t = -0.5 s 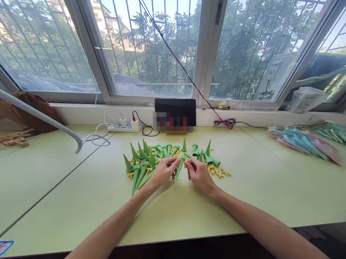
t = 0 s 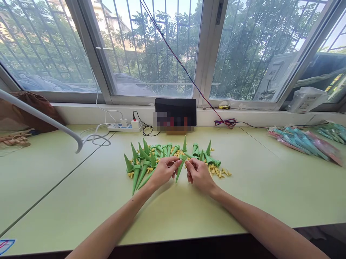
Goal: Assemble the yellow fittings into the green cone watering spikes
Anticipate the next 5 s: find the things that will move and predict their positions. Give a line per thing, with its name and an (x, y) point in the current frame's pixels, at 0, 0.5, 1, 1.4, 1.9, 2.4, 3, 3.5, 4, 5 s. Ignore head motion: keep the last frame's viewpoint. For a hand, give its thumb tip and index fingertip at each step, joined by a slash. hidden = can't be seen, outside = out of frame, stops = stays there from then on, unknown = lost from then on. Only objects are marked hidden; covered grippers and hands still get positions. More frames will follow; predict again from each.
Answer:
green cone watering spike: (180, 168) (180, 168) (180, 164) (180, 162) (180, 162) (180, 163) (180, 163) stops
left hand: (183, 161)/(182, 167) (183, 161)/(181, 169) (188, 166)/(180, 169) (186, 165)/(176, 169) (183, 167)/(178, 170) (183, 168)/(177, 172) (185, 166)/(180, 170) (183, 162)/(182, 169) stops
right hand: (185, 161)/(188, 170) (185, 160)/(188, 169) (186, 159)/(187, 170) (184, 161)/(186, 171) (183, 164)/(187, 172) (183, 165)/(189, 174) (186, 165)/(191, 173) (181, 166)/(187, 175) stops

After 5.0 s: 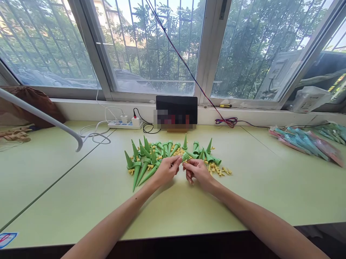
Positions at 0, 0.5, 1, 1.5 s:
green cone watering spike: (183, 159) (180, 163) stops
right hand: (182, 163)/(186, 170) (186, 156)/(185, 169) (189, 154)/(185, 169) (185, 157)/(183, 169)

